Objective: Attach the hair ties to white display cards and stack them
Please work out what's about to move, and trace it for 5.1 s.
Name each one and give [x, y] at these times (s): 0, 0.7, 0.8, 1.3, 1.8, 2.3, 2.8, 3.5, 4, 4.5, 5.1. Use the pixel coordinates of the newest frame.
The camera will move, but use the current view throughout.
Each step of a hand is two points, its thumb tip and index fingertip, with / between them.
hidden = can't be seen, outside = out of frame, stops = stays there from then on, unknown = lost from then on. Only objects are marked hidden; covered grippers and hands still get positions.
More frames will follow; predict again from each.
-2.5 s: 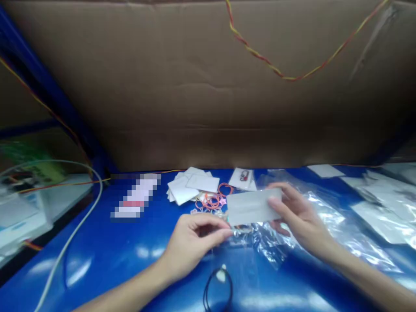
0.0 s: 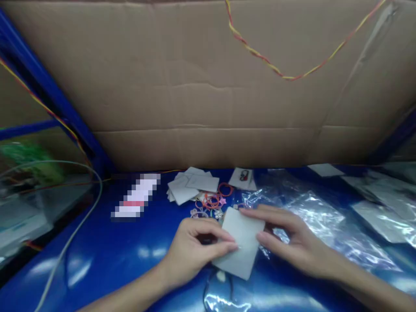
white display card: [238, 243] [225, 275] [223, 275] [239, 276] [233, 254] [234, 254] [234, 256] [234, 258] [235, 268] [235, 285] [236, 294]
clear plastic sleeve: [228, 279] [225, 277] [223, 277] [239, 276] [233, 253] [234, 253] [234, 254] [234, 256] [235, 267] [235, 283] [236, 291]
left hand: [237, 245]/[236, 246] [232, 235]/[232, 238] [232, 234]/[231, 237] [239, 245]/[238, 245] [226, 223]/[225, 227] [227, 224]/[225, 228] [227, 224]/[225, 229] [229, 224]/[226, 231] [231, 231]/[229, 236] [237, 246]/[236, 250] [240, 254]/[239, 257]
right hand: [254, 235]/[238, 215] [249, 251]/[234, 240] [248, 253]/[235, 242] [251, 228]/[243, 226] [245, 256]/[225, 250] [247, 244]/[235, 245] [247, 236]/[236, 240] [245, 247]/[236, 240] [257, 242]/[237, 236] [254, 240]/[238, 229] [253, 243]/[241, 235]

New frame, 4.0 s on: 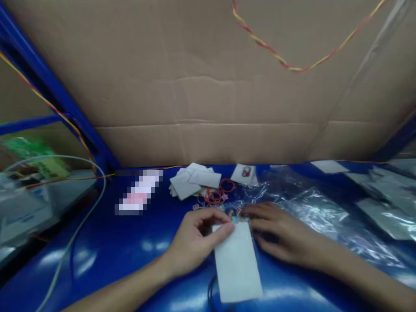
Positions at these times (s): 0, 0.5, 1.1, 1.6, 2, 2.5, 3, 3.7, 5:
white display card: [237, 262] [237, 278] [238, 286] [238, 285] [238, 284] [238, 283] [236, 257] [232, 241] [241, 270]
clear plastic sleeve: [237, 260] [237, 275] [238, 283] [238, 282] [238, 282] [238, 281] [236, 254] [232, 239] [241, 267]
left hand: [234, 225]/[231, 231] [239, 240]/[238, 244] [242, 248]/[241, 251] [242, 247]/[241, 251] [242, 247]/[241, 250] [242, 248]/[242, 251] [229, 219]/[228, 225] [223, 207]/[219, 213] [242, 231]/[239, 234]
right hand: [259, 236]/[239, 230] [256, 234]/[240, 224] [255, 238]/[243, 230] [254, 232]/[243, 226] [254, 233]/[243, 228] [258, 228]/[246, 232] [252, 236]/[234, 228] [249, 231]/[241, 233] [254, 228]/[245, 227]

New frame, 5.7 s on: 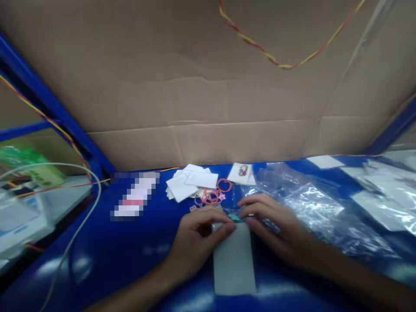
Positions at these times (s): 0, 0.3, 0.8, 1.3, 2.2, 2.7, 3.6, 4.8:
white display card: [233, 258] [233, 253] [232, 255] [233, 250] [233, 243] [231, 237] [233, 254] [232, 264]
clear plastic sleeve: [233, 256] [233, 251] [232, 252] [233, 247] [233, 241] [231, 234] [233, 251] [232, 261]
left hand: [234, 225]/[234, 228] [233, 223]/[232, 224] [235, 223]/[235, 208] [239, 233]/[236, 221] [231, 222]/[229, 220] [227, 221]/[227, 220] [235, 241]/[238, 237] [238, 247]/[242, 233]
right hand: [251, 221]/[241, 221] [245, 229]/[236, 217] [245, 232]/[236, 225] [249, 228]/[240, 223] [246, 226]/[241, 197] [245, 226]/[237, 202] [249, 215]/[240, 225] [247, 219]/[235, 215]

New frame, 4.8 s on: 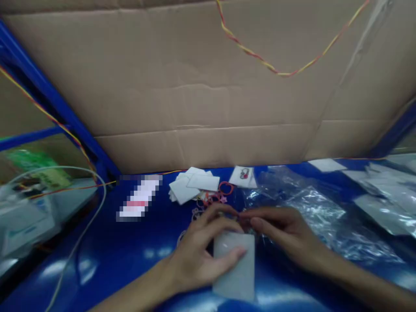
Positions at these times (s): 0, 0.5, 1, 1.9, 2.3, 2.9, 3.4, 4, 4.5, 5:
white display card: [234, 265] [233, 250] [242, 248] [239, 245] [239, 244] [238, 248] [237, 248] [237, 245] [237, 248] [247, 233]
clear plastic sleeve: [234, 263] [233, 247] [242, 242] [239, 243] [239, 244] [238, 247] [237, 247] [237, 244] [237, 247] [247, 233]
left hand: [239, 250]/[244, 235] [238, 234]/[222, 195] [228, 214]/[228, 212] [221, 221]/[230, 228] [220, 221]/[228, 230] [222, 225]/[233, 236] [220, 216]/[224, 231] [238, 225]/[238, 228] [241, 229]/[243, 235] [208, 199]/[225, 203]
right hand: [248, 221]/[237, 217] [243, 225]/[237, 221] [249, 216]/[245, 210] [246, 224]/[242, 229] [250, 220]/[241, 226] [246, 225]/[244, 235] [245, 225]/[236, 230] [247, 225]/[240, 226] [246, 227]/[239, 231] [251, 212]/[241, 210]

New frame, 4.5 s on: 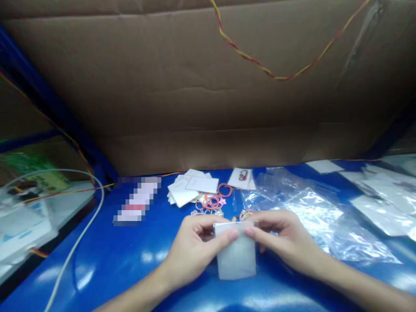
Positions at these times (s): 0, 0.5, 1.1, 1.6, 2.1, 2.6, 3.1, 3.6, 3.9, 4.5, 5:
white display card: [235, 250] [245, 235] [217, 180] stops
clear plastic sleeve: [235, 250] [245, 235] [217, 180] stops
black hair tie with white charm: hidden hidden hidden [234, 297] [219, 234] stops
clear plastic sleeve: hidden hidden hidden hidden hidden [271, 231] [252, 215] [230, 224] [237, 232] [242, 239] [245, 243]
left hand: [239, 231]/[241, 237] [207, 201]/[224, 205] [206, 205]/[213, 217] [206, 202]/[212, 213] [223, 221]/[221, 235] [222, 223]/[221, 237] [228, 233]/[221, 233] [229, 234]/[241, 224] [231, 243]/[235, 231] [196, 194]/[198, 184] [197, 194]/[197, 187]
right hand: [244, 229]/[237, 234] [249, 214]/[240, 212] [248, 214]/[242, 217] outside/[221, 305] [252, 229]/[239, 215] [259, 214]/[250, 211] [267, 206]/[268, 202] [247, 235]/[235, 224] [244, 240]/[229, 225] [247, 226]/[236, 220] [246, 225]/[236, 220]

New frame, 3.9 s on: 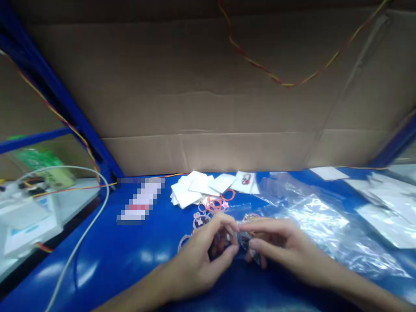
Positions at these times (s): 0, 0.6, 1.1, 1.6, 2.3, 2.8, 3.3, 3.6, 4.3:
clear plastic sleeve: [242, 236] [246, 244] [249, 247] [249, 248] [245, 243] [244, 240] [242, 245] [241, 245] [245, 239]
white display card: [204, 186] [204, 186] [205, 187] [205, 191] [210, 221] [231, 250] [235, 253] [241, 228] [262, 192]
left hand: [235, 247]/[239, 235] [199, 196]/[202, 186] [201, 196]/[201, 189] [202, 194]/[202, 187] [208, 196]/[201, 182] [236, 226]/[234, 230] [224, 208]/[241, 226] [234, 224]/[231, 220] [237, 227]/[230, 228]
right hand: [249, 244]/[234, 229] [252, 231]/[240, 224] [251, 229]/[240, 224] [252, 229]/[241, 223] [255, 221]/[241, 214] [249, 242]/[237, 226] [251, 233]/[241, 226] [261, 212]/[256, 214] [270, 203]/[262, 199]

